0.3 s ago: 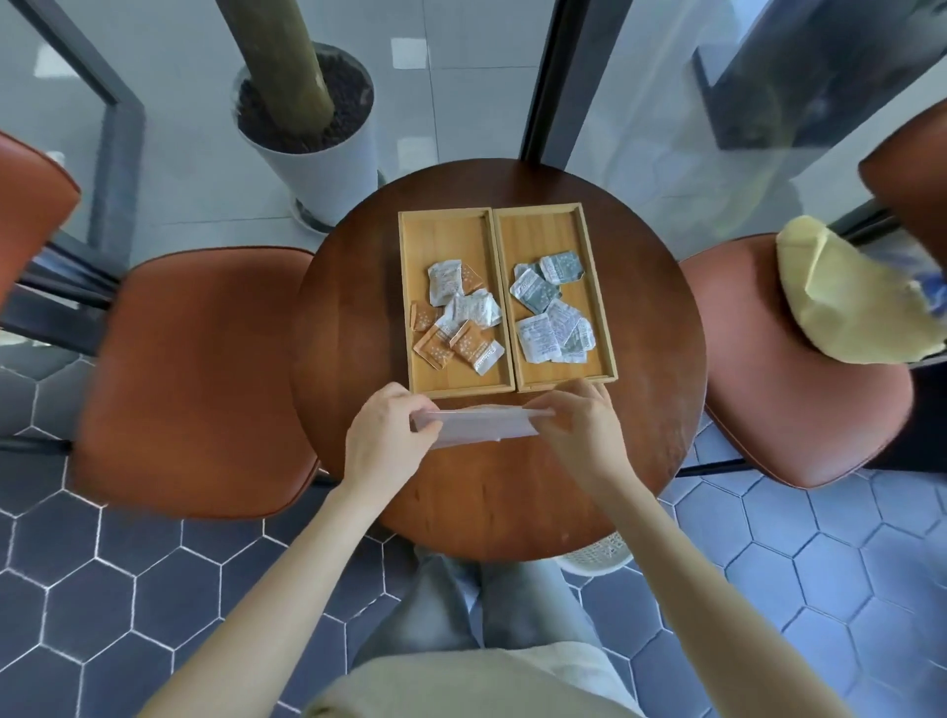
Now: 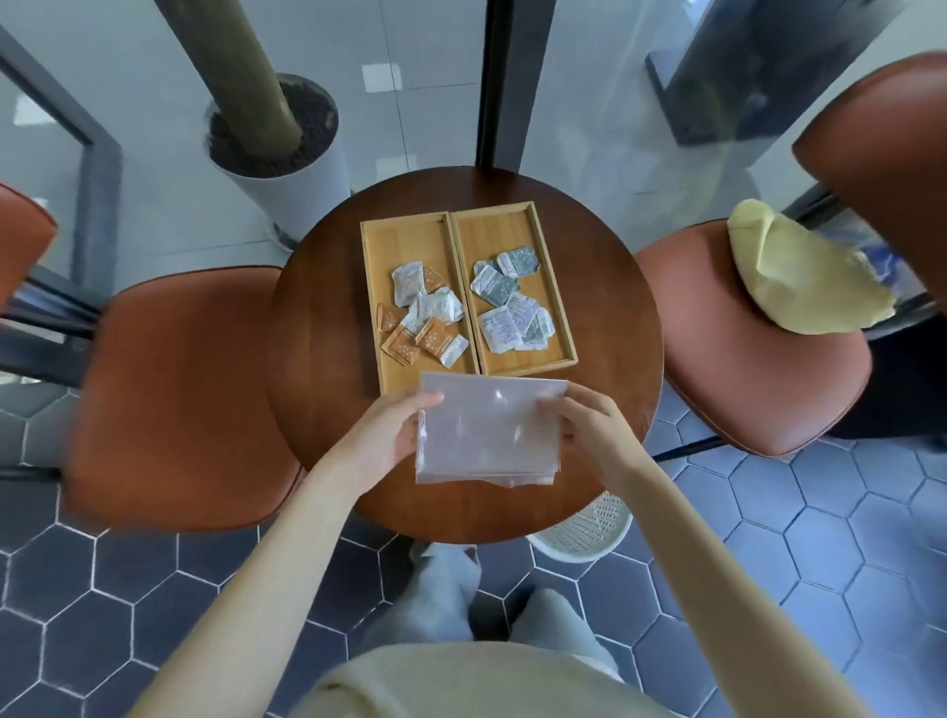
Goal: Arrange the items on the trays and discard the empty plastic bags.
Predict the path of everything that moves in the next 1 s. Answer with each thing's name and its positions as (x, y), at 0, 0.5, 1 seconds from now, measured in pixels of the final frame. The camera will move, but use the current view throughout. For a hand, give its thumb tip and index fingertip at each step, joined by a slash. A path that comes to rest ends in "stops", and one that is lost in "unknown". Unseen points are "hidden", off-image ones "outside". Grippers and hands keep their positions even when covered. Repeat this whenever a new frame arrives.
stack of clear plastic bags: (490, 428) (663, 553) (682, 533)
left hand: (448, 391)/(460, 389) (623, 556)/(624, 539) (633, 527)/(624, 505)
right hand: (542, 401)/(526, 397) (706, 581)/(693, 577) (706, 566)/(713, 561)

